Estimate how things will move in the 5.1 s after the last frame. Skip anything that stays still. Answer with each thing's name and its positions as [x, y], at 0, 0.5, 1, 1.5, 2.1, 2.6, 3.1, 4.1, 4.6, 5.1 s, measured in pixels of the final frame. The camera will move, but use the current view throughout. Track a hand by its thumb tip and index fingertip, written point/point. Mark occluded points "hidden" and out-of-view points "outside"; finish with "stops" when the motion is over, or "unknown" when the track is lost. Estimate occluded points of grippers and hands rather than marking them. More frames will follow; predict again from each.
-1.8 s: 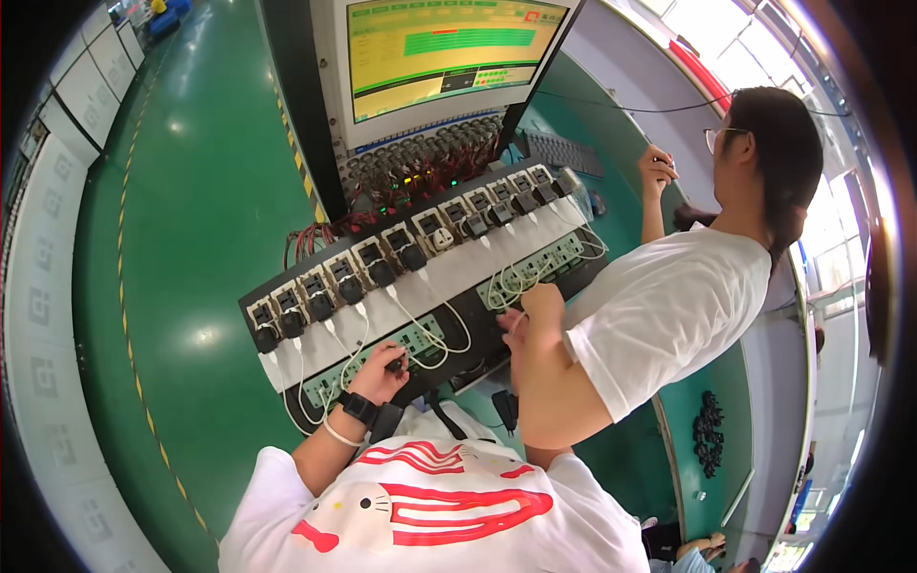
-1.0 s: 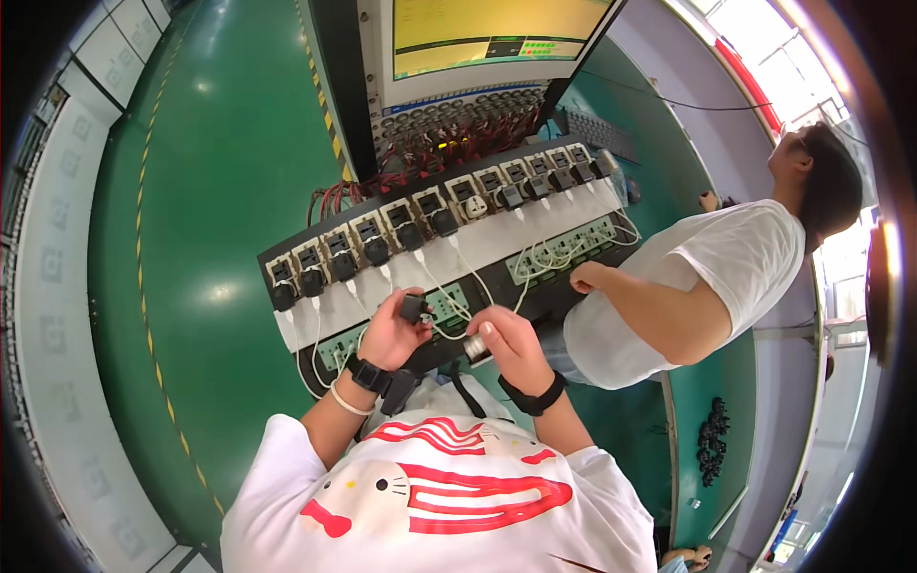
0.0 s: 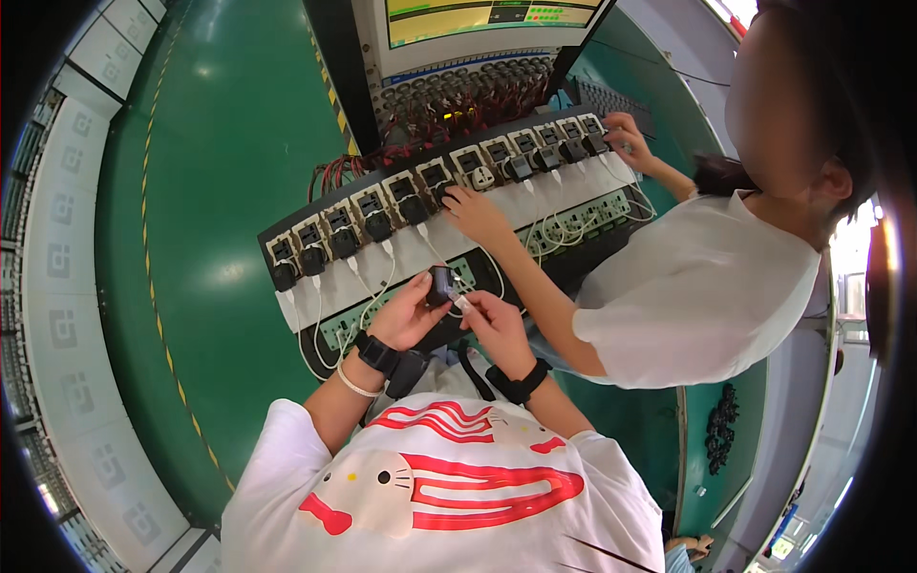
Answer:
black power adapter: [441, 284] [434, 286] [433, 286] [445, 277] [505, 189] [495, 183] stops
black power adapter: hidden hidden hidden hidden hidden hidden hidden [707, 411] [721, 403] [603, 373]
black power adapter: hidden hidden hidden hidden hidden hidden hidden [712, 419] [712, 403] [601, 399]
left hand: [425, 277]/[439, 273] [427, 281]/[436, 270] [424, 278]/[438, 271] [441, 271]/[444, 259] [407, 259]/[409, 239] [376, 274]/[388, 258] [394, 268]/[405, 259] [630, 425]/[622, 420] [674, 411]/[671, 405] [619, 380]/[605, 356]
right hand: [467, 307]/[461, 303] [461, 308]/[459, 305] [462, 301]/[461, 300] [466, 289]/[465, 291] [494, 190]/[505, 177] [491, 194]/[508, 171] [492, 288]/[497, 262] [704, 405]/[710, 413] [728, 407]/[719, 399] [615, 360]/[588, 370]

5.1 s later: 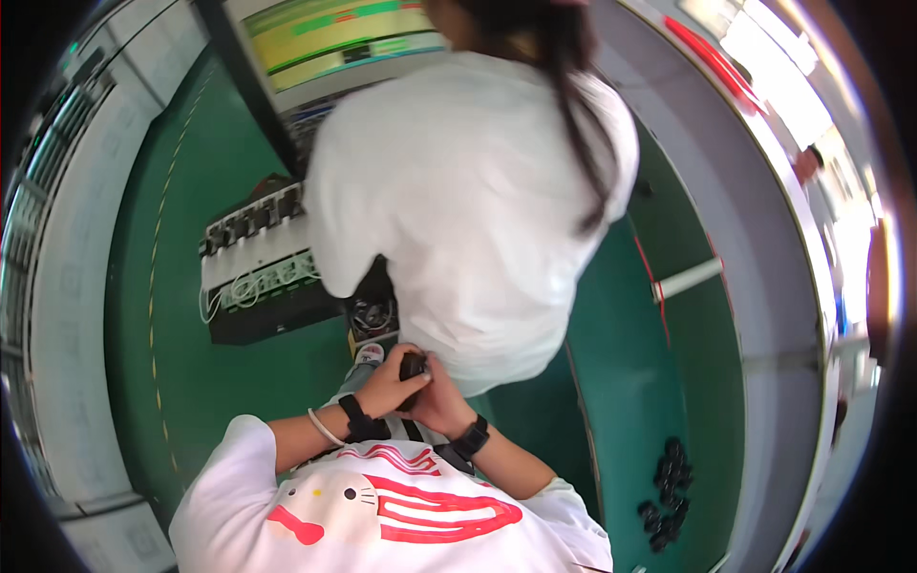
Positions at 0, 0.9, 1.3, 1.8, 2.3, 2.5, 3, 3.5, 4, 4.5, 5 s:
black power adapter: [413, 367] [270, 247] [271, 254] [271, 269] [269, 270] [266, 268] [271, 269] [272, 272] [270, 271] hidden hidden
black power adapter: [408, 397] [272, 272] [267, 281] [267, 296] [265, 297] [263, 295] [269, 295] [271, 297] [269, 296] hidden hidden
left hand: [429, 378]/[417, 349] [273, 245]/[281, 246] [273, 253]/[283, 249] [272, 270]/[282, 266] [270, 270]/[278, 268] [269, 271]/[273, 255] [276, 270]/[277, 260] [276, 273]/[278, 264] [275, 271]/[277, 263] [350, 174]/[380, 174] [357, 179]/[386, 184]
right hand: [431, 356]/[398, 361] [418, 271]/[423, 266] [404, 262]/[413, 259] [386, 197]/[406, 187] [377, 190]/[399, 178] [375, 187]/[396, 175] [385, 184]/[405, 176] [384, 185]/[394, 165] [381, 189]/[384, 164] [382, 196]/[402, 178] [376, 194]/[391, 179]

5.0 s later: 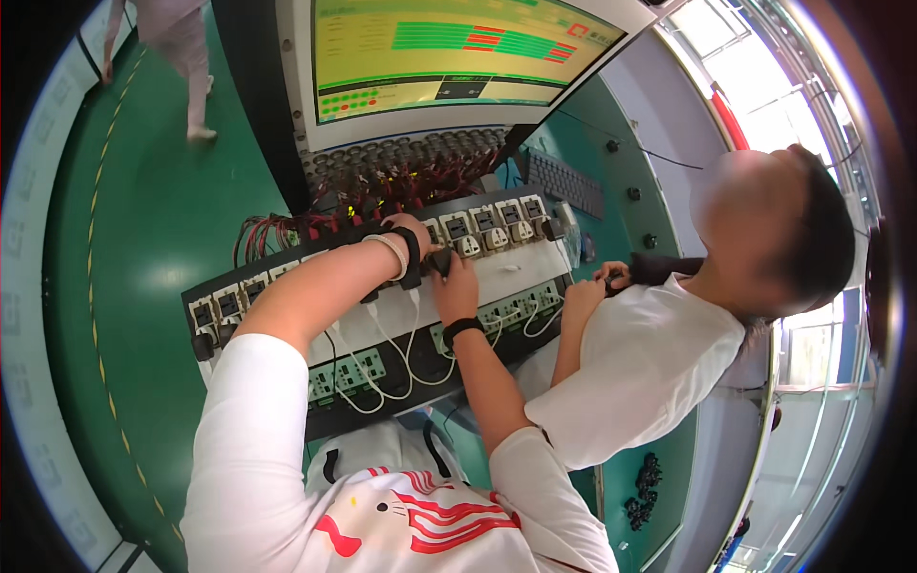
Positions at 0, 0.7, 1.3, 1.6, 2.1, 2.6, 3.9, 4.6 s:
black power adapter: [440, 262] [444, 351] [394, 442] [395, 455] [391, 455] [380, 448] [374, 415] [388, 387]
white USB cable: hidden hidden [478, 370] [472, 372] [466, 371] [459, 369] [472, 372] [484, 359]
left hand: [407, 245]/[436, 248] [431, 330]/[424, 320] [393, 455]/[390, 433] [387, 468]/[390, 450] [366, 470]/[381, 450] [365, 473]/[371, 442] [368, 436]/[362, 413] [381, 407]/[375, 383]
right hand: [436, 272]/[453, 252] [436, 366]/[448, 327] [419, 445]/[423, 437] [416, 465]/[424, 457] [412, 468]/[416, 458] [404, 459]/[404, 449] [400, 430]/[405, 422] [408, 405]/[417, 397]

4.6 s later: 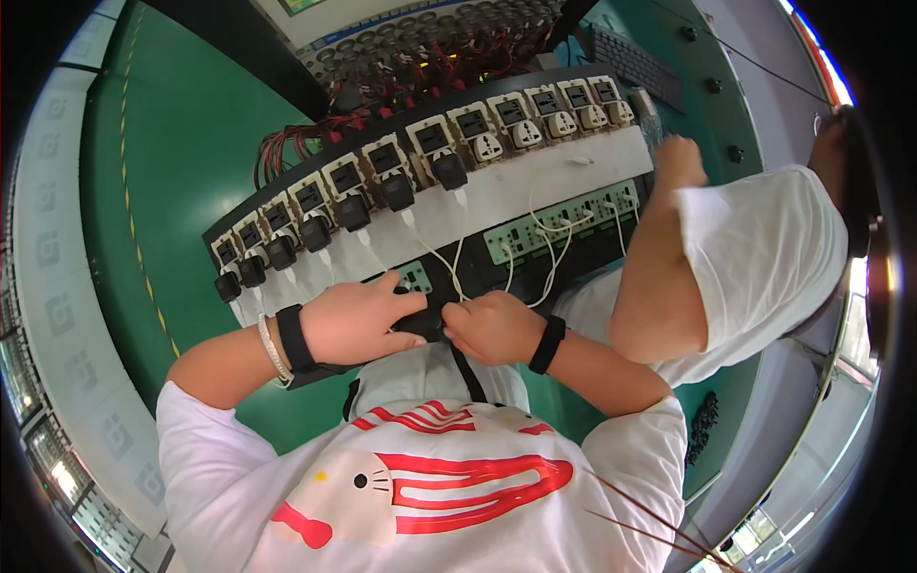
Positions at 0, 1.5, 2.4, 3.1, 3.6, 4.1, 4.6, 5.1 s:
black power adapter: [420, 324] [453, 339] [539, 378] [641, 384] [743, 269] stops
black power adapter: hidden hidden hidden [412, 284] [415, 315] [416, 317] [446, 307] [463, 327]
black power adapter: hidden hidden [463, 327] [391, 324] [408, 352] [403, 347] [433, 350] hidden
white USB cable: [547, 279] [547, 292] [549, 297] [533, 300] [587, 286] hidden hidden hidden
white USB cable: hidden hidden hidden hidden [553, 264] [557, 325] [569, 305] [570, 306]
left hand: [416, 344]/[410, 312] [425, 343]/[424, 308] [489, 294]/[483, 289] [389, 281]/[409, 278] [403, 306]/[432, 302] [402, 300]/[429, 305] [457, 331]/[453, 280] [463, 344]/[481, 305]
right hand: [452, 336]/[463, 326] [455, 336]/[466, 327] [493, 304]/[477, 311] [599, 311]/[590, 300] [544, 291]/[553, 278] [533, 387]/[525, 395] [516, 330]/[512, 315] [507, 320]/[507, 310]

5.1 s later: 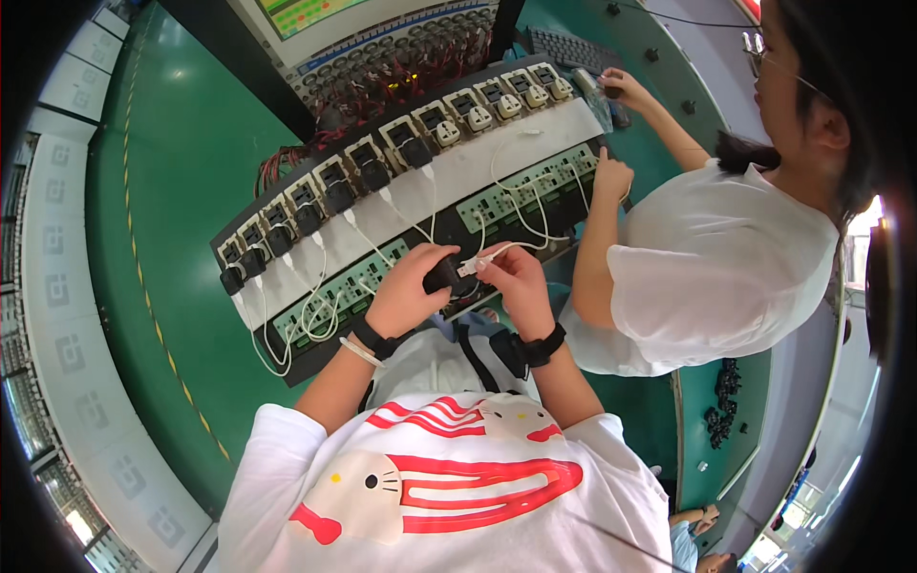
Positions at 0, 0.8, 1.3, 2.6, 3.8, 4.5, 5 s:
black power adapter: [441, 275] [466, 271] [498, 274] [550, 228] [490, 118] stops
black power adapter: hidden hidden hidden hidden [370, 304] [398, 279] [413, 274]
white USB cable: [539, 241] [548, 241] [562, 252] [507, 242] [494, 205] [519, 164] [519, 164]
left hand: [444, 292]/[455, 252] [466, 292]/[471, 253] [485, 288]/[499, 259] [503, 207]/[505, 194] [354, 294]/[365, 286] [379, 271]/[401, 263] [426, 301]/[421, 252]
right hand: [481, 263]/[481, 256] [489, 259]/[492, 253] [514, 288]/[518, 284] [542, 233]/[551, 217] [488, 134]/[504, 110] [505, 277]/[506, 277] [473, 275]/[469, 286]

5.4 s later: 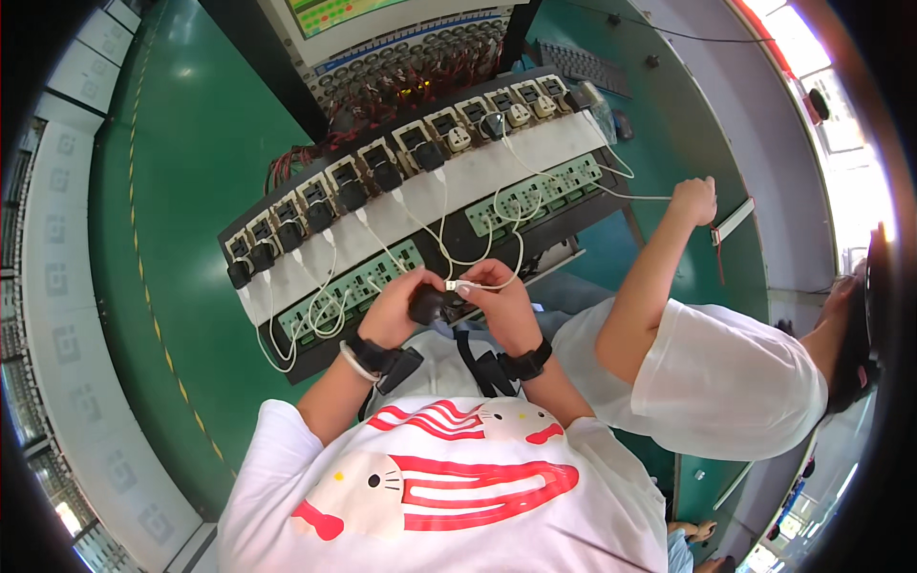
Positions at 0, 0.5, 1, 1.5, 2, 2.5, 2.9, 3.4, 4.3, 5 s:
black power adapter: [426, 304] [436, 293] [438, 292] [439, 279] [461, 292] [435, 226] [466, 135] [468, 136] [496, 122] hidden
white USB cable: [519, 251] [508, 255] [499, 249] [501, 246] [493, 254] [491, 208] [475, 212] [481, 215] hidden hidden
left hand: [419, 270]/[436, 286] [433, 259]/[441, 269] [438, 255]/[436, 263] [437, 247]/[438, 259] [466, 266]/[460, 268] [433, 190]/[430, 188] [399, 234]/[402, 225] [345, 263]/[350, 260] [384, 236]/[393, 236] [559, 549]/outside
right hand: [464, 288]/[469, 277] [460, 292]/[470, 286] [454, 287]/[467, 283] [460, 275]/[459, 276] [462, 285]/[464, 292] [446, 234]/[445, 218] [492, 141]/[481, 140] [473, 146]/[488, 138] [543, 299]/[548, 291] [671, 352]/[671, 350]

